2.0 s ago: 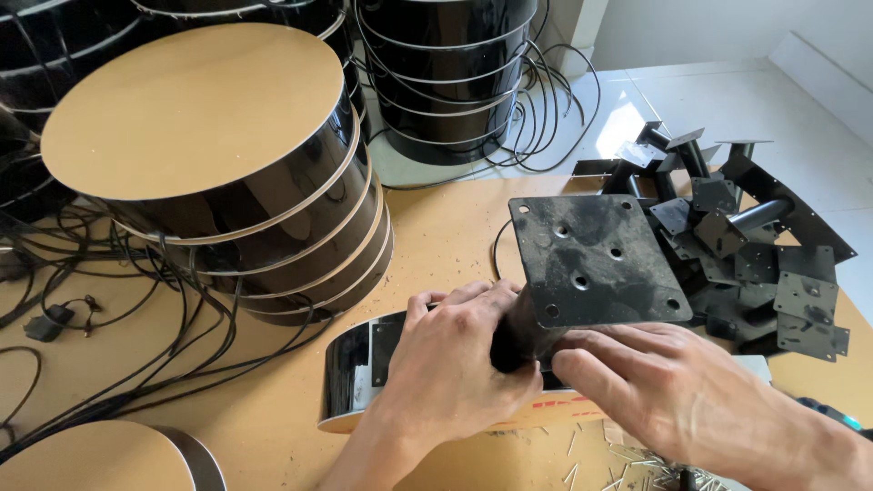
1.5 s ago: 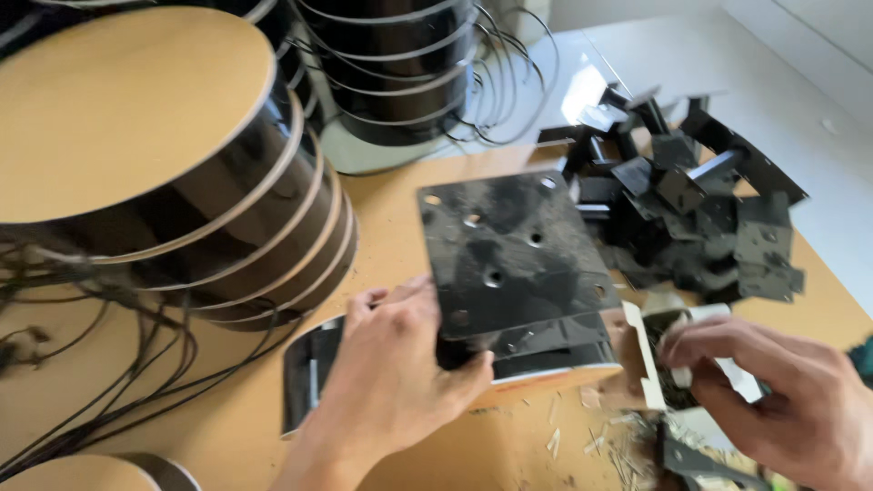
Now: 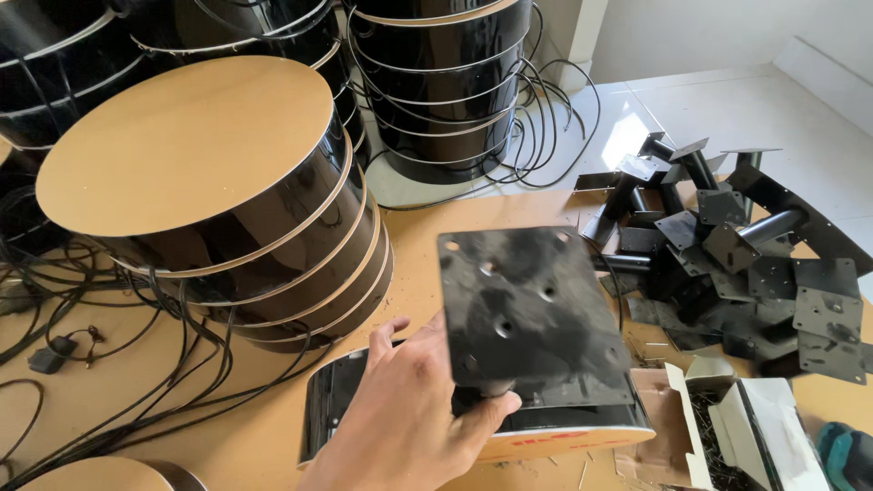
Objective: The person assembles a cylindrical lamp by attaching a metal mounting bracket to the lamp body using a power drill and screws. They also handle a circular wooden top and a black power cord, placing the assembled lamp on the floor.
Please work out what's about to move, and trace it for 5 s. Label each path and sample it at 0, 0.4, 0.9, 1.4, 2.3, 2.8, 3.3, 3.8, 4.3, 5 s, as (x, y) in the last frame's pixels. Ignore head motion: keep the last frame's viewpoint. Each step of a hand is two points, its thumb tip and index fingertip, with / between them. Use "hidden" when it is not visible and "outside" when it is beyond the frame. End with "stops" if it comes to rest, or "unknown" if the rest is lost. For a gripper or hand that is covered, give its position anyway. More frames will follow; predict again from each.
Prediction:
black hand riveter with green grips: hidden hidden (692, 435) (722, 432) (708, 427) (681, 451) (678, 445) (678, 449) (694, 450) (705, 439)
left hand: (515, 401)/(495, 379) (502, 403)/(497, 369) (519, 403)/(499, 347) (524, 401)/(503, 341) (527, 403)/(501, 335) (524, 410)/(501, 337) (537, 410)/(516, 350) (527, 444)/(502, 325) (537, 448)/(509, 325) (543, 448)/(523, 333)

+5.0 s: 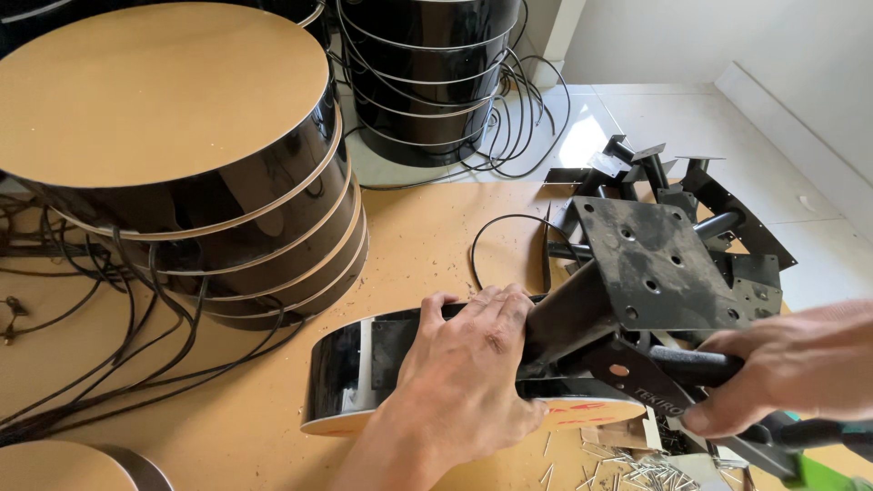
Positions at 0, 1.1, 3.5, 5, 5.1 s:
black hand riveter with green grips: (689, 393) (692, 408) outside stops
left hand: (546, 405)/(526, 301) (553, 399)/(529, 289) (541, 396)/(510, 281) (553, 410)/(514, 289) (553, 409)/(515, 289)
right hand: (694, 432)/(710, 429) (719, 443)/(717, 440) unknown

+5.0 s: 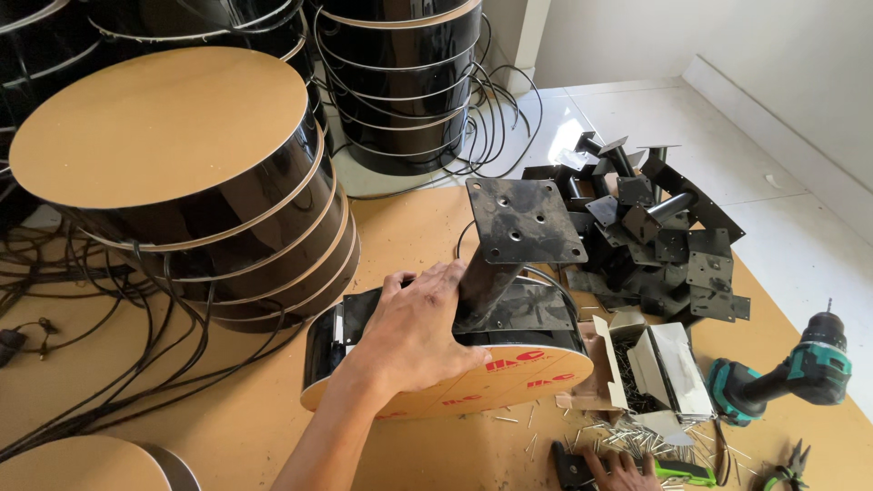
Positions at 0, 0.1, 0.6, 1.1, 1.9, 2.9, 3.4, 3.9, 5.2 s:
teal and black cordless drill: (784, 379) (784, 379) (784, 379) (784, 379) (784, 379) (784, 379) (784, 379) (784, 379) (753, 312)
left hand: (493, 359)/(460, 264) (493, 359)/(460, 264) (493, 358)/(470, 276) (430, 385)/(393, 262) (484, 389)/(442, 283) (489, 386)/(457, 276) (490, 384)/(461, 271) (482, 380)/(457, 271) (488, 375)/(461, 267)
right hand: outside/(586, 446) outside/(583, 448) (609, 397)/(602, 393) (547, 364)/(551, 284) (553, 378)/(557, 310) (581, 362)/(579, 287) (678, 326)/(655, 325) (760, 409)/(748, 403) (711, 422)/(701, 373)

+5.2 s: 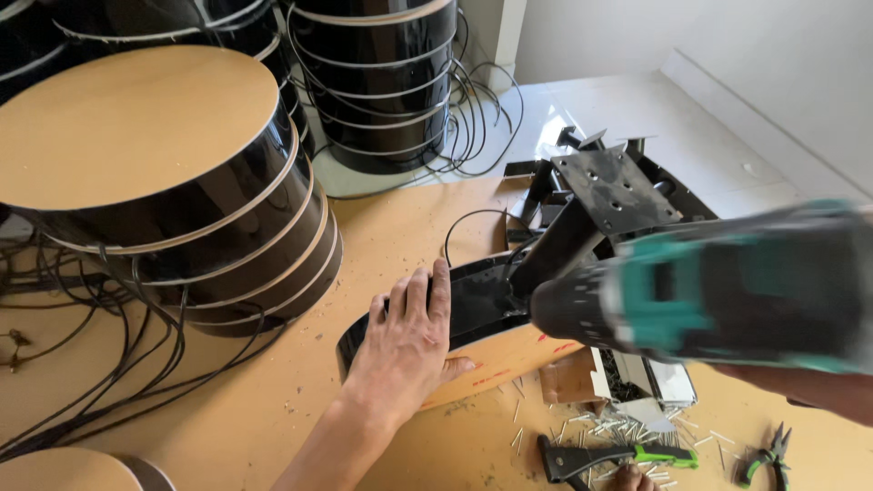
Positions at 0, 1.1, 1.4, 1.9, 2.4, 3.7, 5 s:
teal and black cordless drill: (730, 293) (653, 282) (679, 297) stops
right hand: (694, 406)/(683, 357) (636, 319)/(642, 307) (642, 326)/(675, 307) (635, 321)/(645, 301) (636, 316)/(653, 302) (637, 316)/(654, 293) (636, 315)/(630, 284)

